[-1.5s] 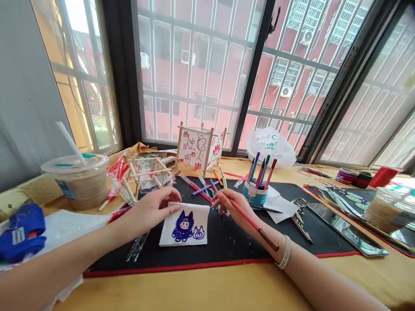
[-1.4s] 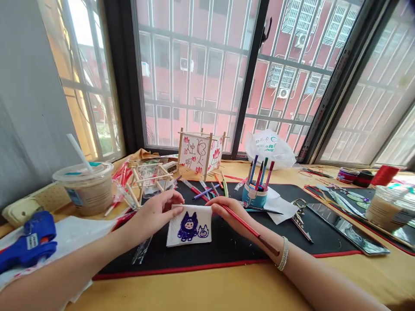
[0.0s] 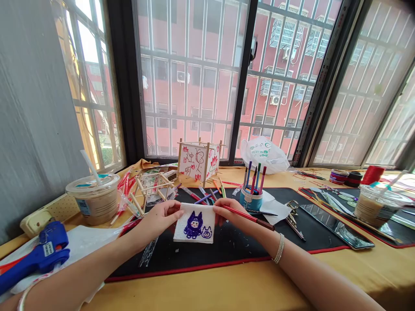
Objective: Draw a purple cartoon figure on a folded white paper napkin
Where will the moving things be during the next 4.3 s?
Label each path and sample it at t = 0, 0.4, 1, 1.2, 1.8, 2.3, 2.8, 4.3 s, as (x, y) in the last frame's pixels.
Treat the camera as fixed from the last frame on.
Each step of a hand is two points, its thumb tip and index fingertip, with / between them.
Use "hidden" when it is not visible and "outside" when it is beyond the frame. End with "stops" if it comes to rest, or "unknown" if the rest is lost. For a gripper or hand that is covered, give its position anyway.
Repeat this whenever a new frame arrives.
folded white napkin with purple cartoon drawing: (195, 224) (198, 225) (205, 247) (203, 253) (202, 251) (203, 251) (202, 249) (201, 258)
red marker pen: (246, 217) (250, 214) (254, 213) (240, 236) (223, 220) (218, 196) (218, 198) (253, 172)
left hand: (188, 209)/(189, 211) (187, 209)/(188, 212) (194, 226)/(193, 233) (193, 235)/(187, 243) (189, 235)/(183, 238) (191, 235)/(185, 240) (193, 231)/(186, 236) (163, 267)/(201, 258)
right hand: (210, 209)/(213, 215) (212, 205)/(219, 215) (215, 213)/(222, 223) (215, 225)/(216, 231) (227, 203)/(222, 197) (226, 198)/(228, 197) (228, 193)/(229, 191) (238, 179)/(235, 186)

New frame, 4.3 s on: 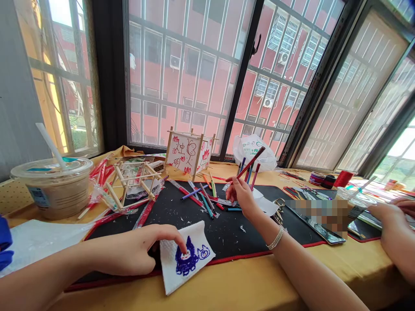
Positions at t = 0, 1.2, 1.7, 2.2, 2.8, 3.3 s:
red marker pen: (246, 168) (211, 190) (212, 186) (235, 175) (237, 180) (241, 179)
left hand: (142, 270)/(187, 258) (168, 233)/(185, 221) (166, 221)/(170, 210) (163, 221)/(158, 220) (165, 223)/(158, 223) (165, 223)/(155, 225)
right hand: (232, 174)/(227, 182) (219, 195)/(222, 193) (217, 190)/(218, 190) (219, 183)/(211, 191) (215, 187)/(212, 194) (217, 186)/(216, 192)

